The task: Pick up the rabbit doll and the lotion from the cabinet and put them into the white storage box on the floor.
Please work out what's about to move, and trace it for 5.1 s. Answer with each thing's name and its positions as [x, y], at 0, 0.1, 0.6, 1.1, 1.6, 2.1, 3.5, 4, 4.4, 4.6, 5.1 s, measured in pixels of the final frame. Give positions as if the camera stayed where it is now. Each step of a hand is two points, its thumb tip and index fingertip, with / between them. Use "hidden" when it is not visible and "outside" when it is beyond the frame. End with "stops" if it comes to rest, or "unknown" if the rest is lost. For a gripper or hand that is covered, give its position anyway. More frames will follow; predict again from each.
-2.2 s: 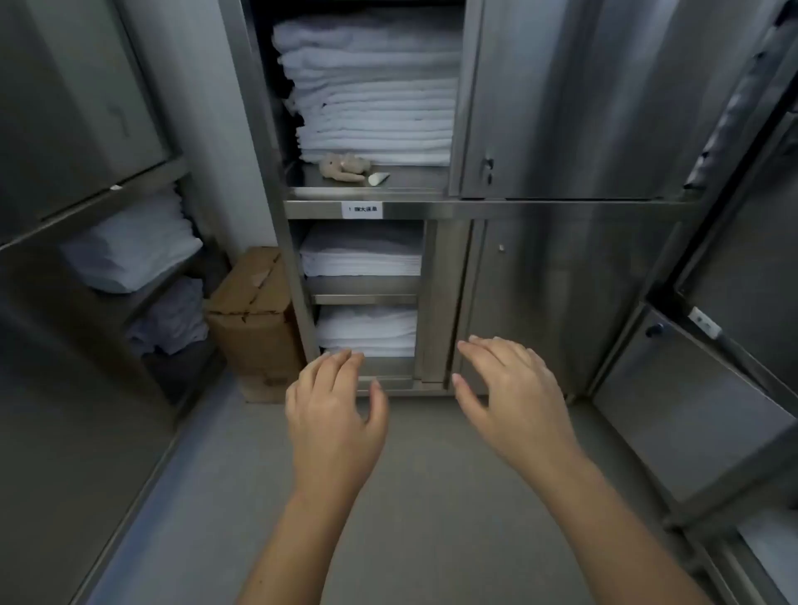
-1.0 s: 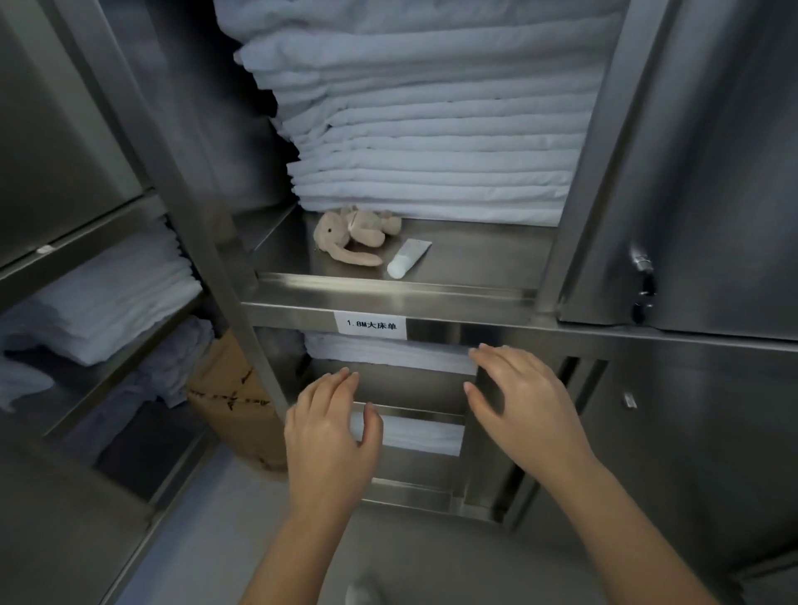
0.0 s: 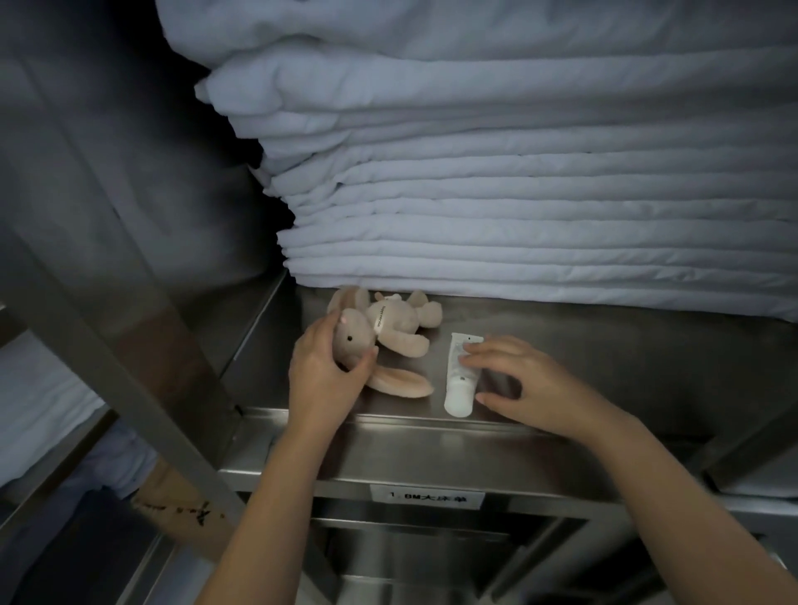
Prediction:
beige plush rabbit doll: [378, 327] [377, 326] [371, 340] [356, 359] [348, 406] [282, 584] hidden hidden hidden hidden hidden
white lotion tube: [463, 374] [460, 373] [459, 384] [460, 395] [460, 402] [420, 464] hidden hidden hidden hidden hidden
left hand: [373, 349]/[341, 308] [375, 345]/[342, 304] [368, 362]/[344, 324] [355, 383]/[323, 348] [356, 431]/[317, 403] outside unknown
right hand: [476, 396]/[458, 359] [473, 398]/[454, 360] [466, 402]/[450, 371] [463, 413]/[449, 382] [462, 425]/[451, 394] [423, 498]/[412, 456] unknown

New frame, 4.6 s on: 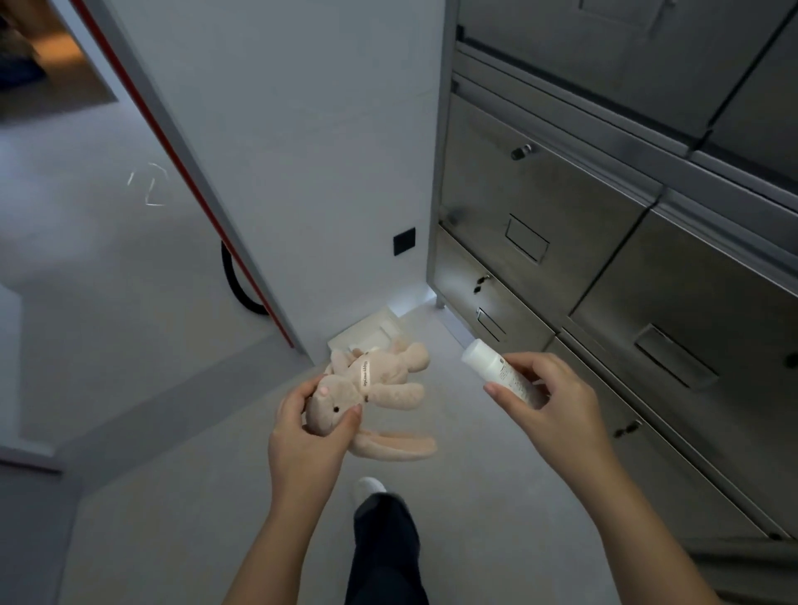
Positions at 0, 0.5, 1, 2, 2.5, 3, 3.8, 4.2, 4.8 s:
beige plush rabbit doll: [362, 387] [294, 238] [302, 241] [306, 348] [309, 367] [324, 363] [361, 349] [364, 345] [370, 342]
white lotion tube: [500, 372] [390, 220] [389, 208] [351, 340] [350, 353] [353, 367] stops
left hand: [357, 405]/[332, 380] [291, 247]/[267, 225] [308, 245]/[282, 234] [312, 352]/[299, 348] [314, 372]/[302, 369] [330, 368]/[318, 364] [361, 354]/[355, 343] [361, 352]/[350, 342] [349, 368]/[340, 360]
right hand: [488, 387]/[494, 365] [379, 224]/[386, 211] [385, 211]/[385, 200] [350, 343]/[352, 339] [349, 355]/[353, 352] [354, 351]/[355, 346] [368, 350]/[357, 341] [372, 348]/[366, 338] [369, 345]/[372, 341]

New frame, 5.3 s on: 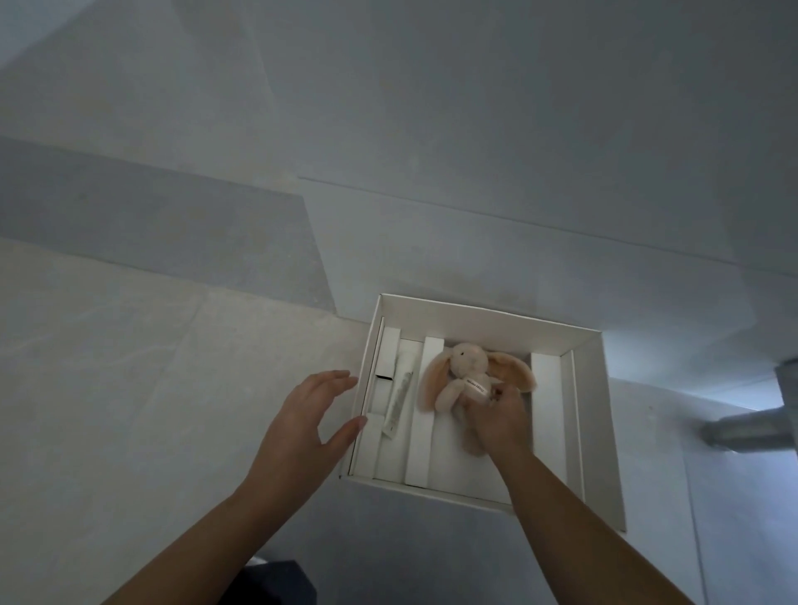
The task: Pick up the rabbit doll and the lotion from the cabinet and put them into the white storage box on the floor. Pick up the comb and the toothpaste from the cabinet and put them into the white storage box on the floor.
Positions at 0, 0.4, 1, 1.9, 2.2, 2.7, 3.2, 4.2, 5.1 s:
left hand: [363, 417]/[359, 377] [361, 416]/[355, 371] [350, 415]/[349, 383] [345, 398]/[341, 368] [360, 364]/[353, 344] unknown
right hand: [466, 392]/[481, 391] [541, 409]/[560, 387] [612, 429]/[619, 406] [578, 422]/[592, 398] [552, 408]/[562, 385] unknown

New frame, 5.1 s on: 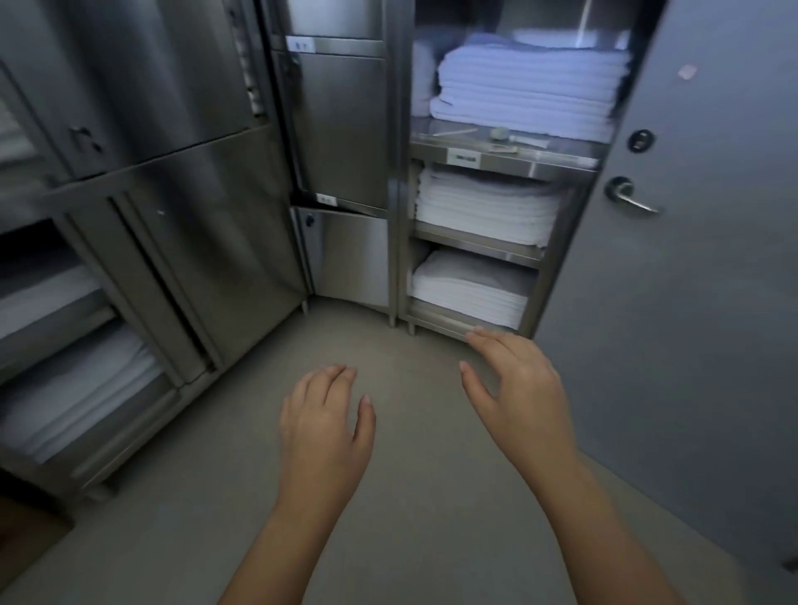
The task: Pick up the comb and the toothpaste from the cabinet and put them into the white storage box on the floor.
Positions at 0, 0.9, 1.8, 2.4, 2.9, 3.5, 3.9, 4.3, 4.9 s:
cream plastic comb: [454, 132] [454, 132] [454, 132] [458, 129] [458, 132] [457, 133] [464, 134] [485, 123] [550, 132]
small toothpaste tube with gold cap: [504, 150] [504, 150] [504, 150] [501, 151] [501, 151] [499, 152] [499, 151] [506, 141] [547, 148]
left hand: [362, 396]/[351, 376] [375, 211]/[372, 210] [451, 151]/[447, 152] [452, 138]/[451, 134] [448, 136]/[448, 132] [449, 134]/[447, 133] [452, 133]/[454, 129] [466, 126]/[468, 120] [521, 140]/[521, 134]
right hand: [468, 364]/[468, 339] [435, 202]/[437, 194] [500, 155]/[504, 148] [505, 157]/[510, 146] [504, 156]/[508, 147] [502, 157]/[505, 150] [502, 156]/[503, 149] [508, 147]/[510, 140] [543, 154]/[549, 152]

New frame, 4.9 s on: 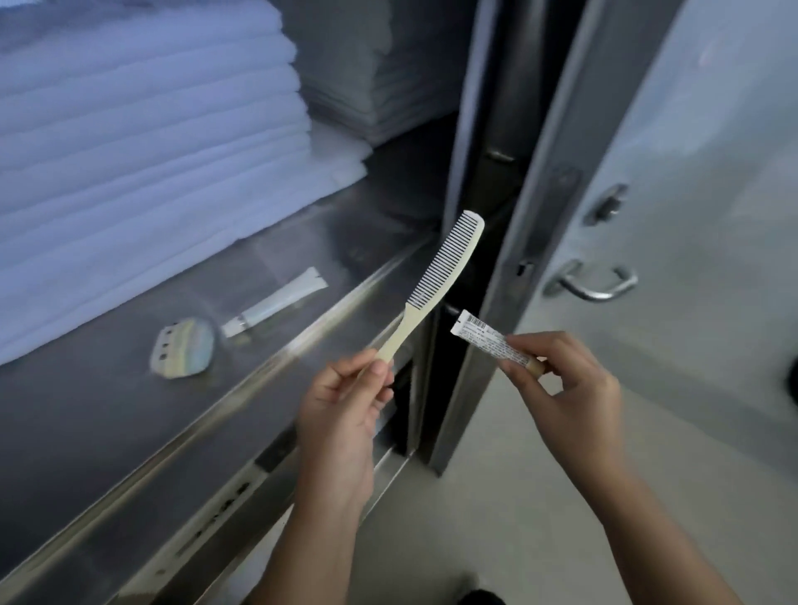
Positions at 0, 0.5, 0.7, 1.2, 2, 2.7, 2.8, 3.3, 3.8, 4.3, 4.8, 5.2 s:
cream plastic comb: [426, 293] outside outside outside outside outside outside outside outside outside outside outside
small toothpaste tube with gold cap: [494, 343] outside outside outside outside outside outside outside outside outside outside outside
left hand: [382, 365]/[377, 356] [760, 440]/[783, 434] outside outside outside outside outside outside outside outside outside outside
right hand: [502, 361]/[503, 345] outside outside outside outside outside outside outside outside outside outside outside

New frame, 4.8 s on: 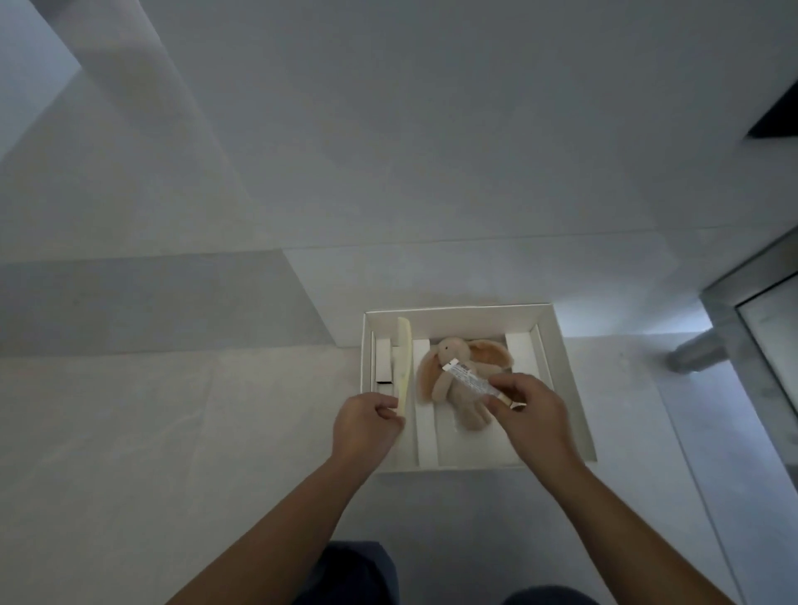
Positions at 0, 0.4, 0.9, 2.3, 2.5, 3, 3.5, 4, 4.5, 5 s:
small toothpaste tube with gold cap: [478, 383] [486, 382] [484, 388] [415, 438] [408, 444] [410, 436] [410, 436] [410, 436] [410, 436] hidden
left hand: [398, 418]/[397, 402] [410, 414]/[412, 404] [404, 421]/[410, 415] [345, 436]/[344, 426] [345, 436]/[345, 426] [360, 414]/[353, 397] [425, 348]/[405, 347] unknown
right hand: [483, 396]/[484, 378] [490, 394]/[491, 377] [489, 400]/[492, 384] [427, 428]/[414, 420] [422, 425]/[407, 421] [456, 400]/[446, 386] [528, 367]/[527, 356] unknown

